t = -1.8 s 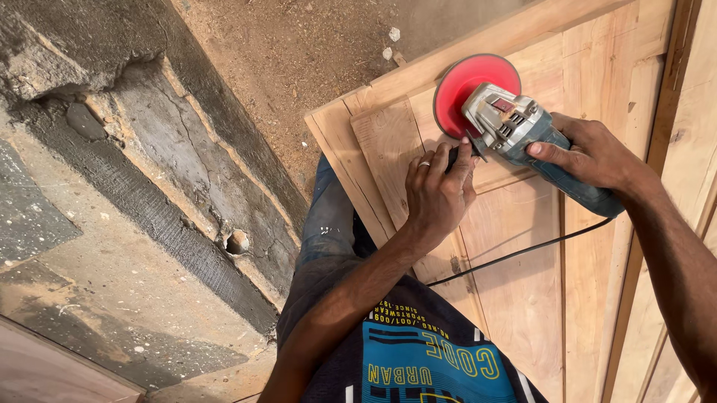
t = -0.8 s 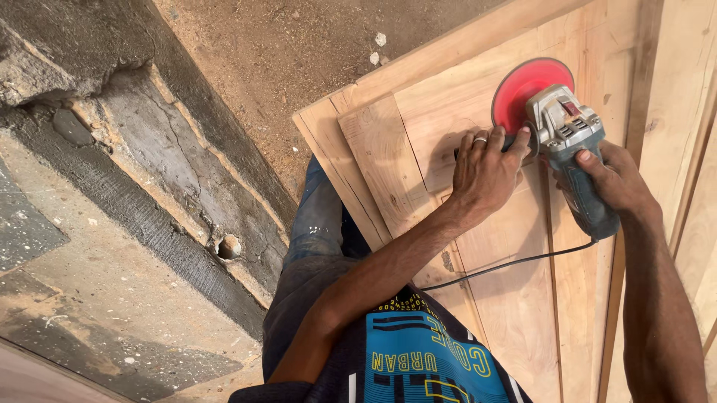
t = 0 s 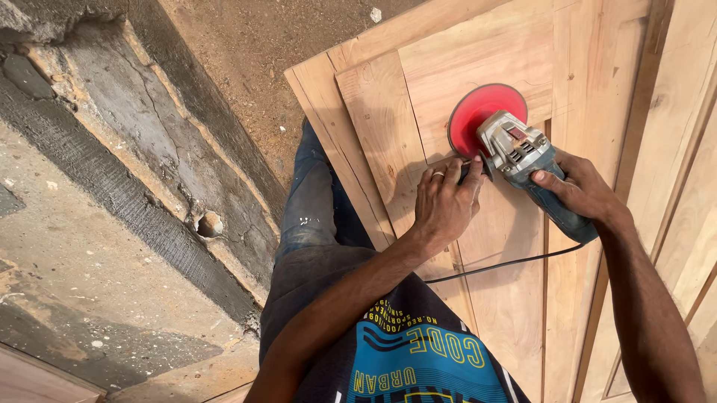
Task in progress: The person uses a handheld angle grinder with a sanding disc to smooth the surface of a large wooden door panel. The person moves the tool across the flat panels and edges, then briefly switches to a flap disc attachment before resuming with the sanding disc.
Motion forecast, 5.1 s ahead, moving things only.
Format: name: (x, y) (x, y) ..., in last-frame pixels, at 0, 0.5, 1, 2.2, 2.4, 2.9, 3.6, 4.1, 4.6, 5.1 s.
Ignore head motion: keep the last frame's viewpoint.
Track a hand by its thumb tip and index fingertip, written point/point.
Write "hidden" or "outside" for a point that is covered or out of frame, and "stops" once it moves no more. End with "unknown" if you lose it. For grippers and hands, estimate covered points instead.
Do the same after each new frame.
angle grinder with red sanding disc: (523, 157) (541, 163) (542, 282) (404, 229) (428, 107) (535, 34) (529, 75) (551, 87) (545, 87) (548, 135)
left hand: (476, 188)/(474, 160) (495, 187)/(495, 162) outside (461, 194)/(503, 160) (452, 44)/(471, 23) outside (520, 23)/(544, 15) (530, 49)/(549, 34) (513, 51)/(552, 34) (507, 98)/(548, 85)
right hand: (528, 177)/(530, 160) (545, 182)/(540, 175) (507, 297)/(509, 280) (375, 223)/(382, 218) (391, 105)/(389, 110) (511, 42)/(482, 47) (523, 82)/(501, 88) (531, 106)/(511, 125) (534, 106)/(521, 114) (535, 143)/(515, 156)

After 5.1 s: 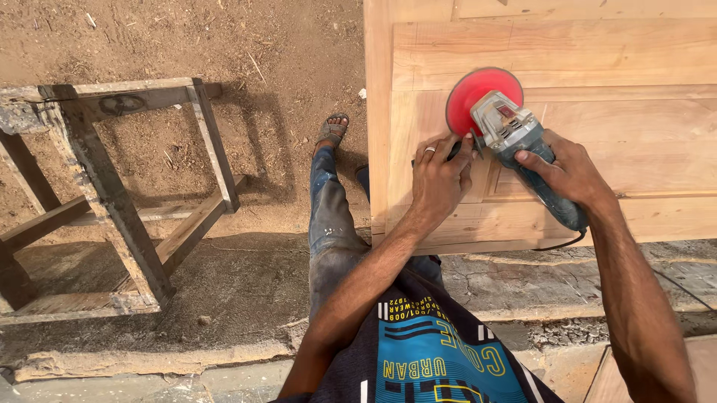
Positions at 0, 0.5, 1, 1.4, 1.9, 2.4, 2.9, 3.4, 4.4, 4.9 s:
angle grinder with red sanding disc: (515, 138) (447, 137) (444, 176) (417, 146) (408, 196) (404, 256) (410, 230) (414, 284) (421, 203) (401, 277)
left hand: (460, 169)/(468, 138) (401, 174)/(405, 141) (398, 178)/(413, 157) (374, 141)/(389, 120) (363, 187)/(387, 174) (363, 243)/(386, 232) (365, 220)/(388, 208) (370, 274)/(399, 258) (369, 200)/(392, 180) (361, 271)/(384, 252)
right hand: (514, 155)/(522, 152) (454, 156)/(465, 154) (441, 191)/(436, 188) (412, 166)/(403, 166) (407, 215)/(399, 214) (404, 268)/(401, 256) (409, 247)/(412, 239) (406, 297)/(400, 289) (419, 219)/(418, 218) (395, 292)/(394, 284)

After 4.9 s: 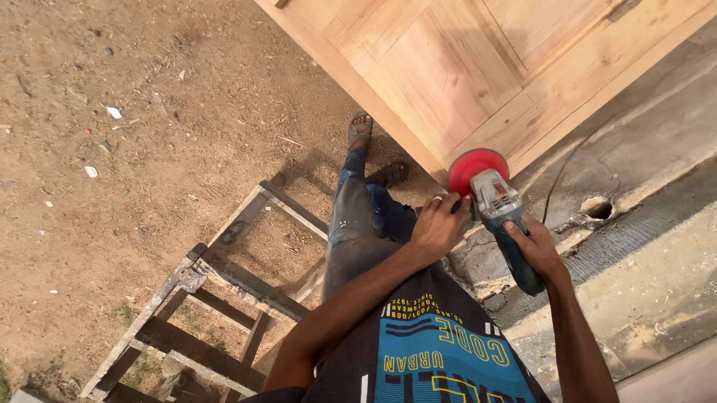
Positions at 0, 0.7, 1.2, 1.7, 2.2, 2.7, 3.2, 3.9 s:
angle grinder with red sanding disc: (500, 208) (415, 98) (401, 101) (444, 148) (483, 192) (446, 138) (415, 108) (454, 150)
left hand: (459, 228)/(465, 198) (379, 123)/(372, 104) (364, 115)/(362, 96) (410, 154)/(412, 135) (443, 197)/(455, 175) (401, 159)/(412, 135) (382, 137)/(382, 114) (421, 161)/(423, 145)
right hand: (504, 224)/(502, 218) (427, 125)/(427, 129) (404, 120)/(405, 114) (449, 162)/(447, 156) (488, 206)/(479, 199) (453, 157)/(453, 152) (428, 127)/(433, 130) (459, 169)/(458, 162)

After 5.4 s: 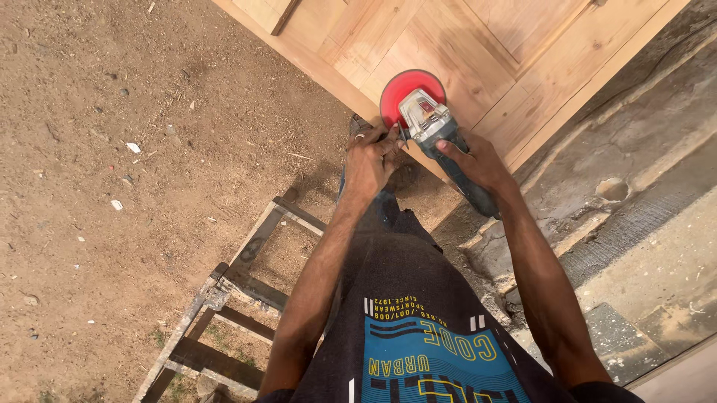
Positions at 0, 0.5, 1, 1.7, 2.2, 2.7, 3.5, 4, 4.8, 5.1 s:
angle grinder with red sanding disc: (430, 125) (483, 172) (470, 154) (427, 48) (427, 30) (429, 45) (498, 130) (414, 26) (493, 117) (506, 136)
left hand: (396, 149)/(400, 132) (445, 197)/(449, 174) (430, 180)/(436, 153) (390, 64)/(391, 53) (385, 48)/(389, 24) (391, 66)/(392, 46) (445, 139)/(464, 116) (386, 14)/outside (463, 104)/(475, 98) (468, 127)/(487, 121)
right hand: (445, 145)/(447, 145) (491, 190)/(492, 176) (479, 173)/(477, 161) (436, 68)/(434, 81) (433, 59)/(428, 75) (436, 68)/(439, 71) (499, 143)/(492, 139) (410, 53)/(412, 68) (491, 134)/(479, 138) (507, 156)/(496, 157)

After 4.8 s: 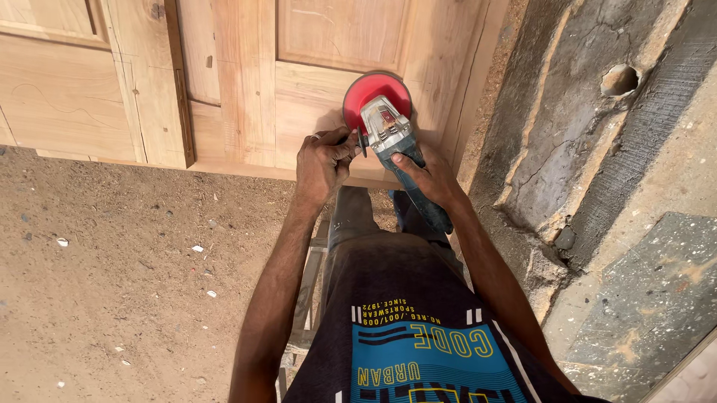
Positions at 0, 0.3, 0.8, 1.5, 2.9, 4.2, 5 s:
angle grinder with red sanding disc: (391, 137) (419, 141) (360, 129) (373, 129) (341, 130) (338, 150) (398, 170)
left hand: (352, 147)/(359, 136) (375, 157)/(388, 143) (324, 149)/(326, 134) (332, 138)/(340, 122) (313, 149)/(307, 141) (311, 174)/(306, 162) (371, 200)/(370, 183)
right hand: (395, 156)/(401, 151) (427, 161)/(430, 155) (367, 152)/(376, 149) (376, 149)/(381, 144) (348, 150)/(366, 146) (351, 167)/(364, 153) (410, 186)/(416, 169)

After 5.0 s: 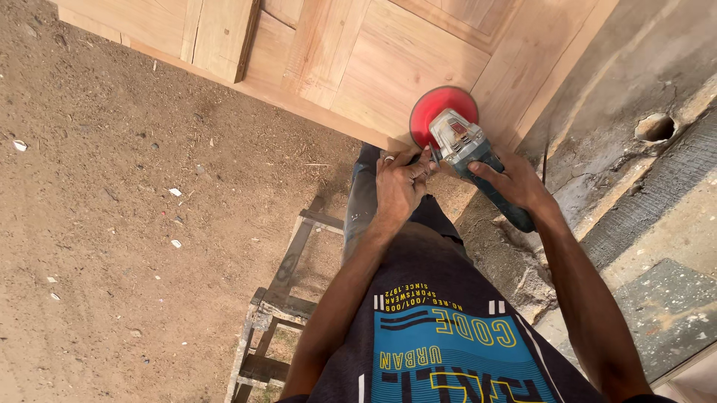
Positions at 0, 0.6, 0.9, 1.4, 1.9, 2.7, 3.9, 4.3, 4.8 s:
angle grinder with red sanding disc: (464, 147) (451, 146) (371, 112) (388, 129) (425, 153) (497, 173) (441, 145) (482, 118) (456, 123)
left hand: (426, 170)/(432, 152) (411, 171)/(414, 146) (343, 146)/(339, 121) (357, 167)/(355, 143) (398, 179)/(395, 163) (455, 202)/(462, 174) (395, 131)/(425, 105) (443, 98)/(467, 78) (404, 110)/(433, 92)
right hand: (473, 165)/(476, 153) (458, 162)/(461, 156) (382, 130)/(391, 119) (398, 147)/(413, 146) (437, 169)/(446, 164) (503, 189)/(502, 171) (440, 157)/(430, 155) (479, 131)/(477, 126) (455, 145)/(446, 140)

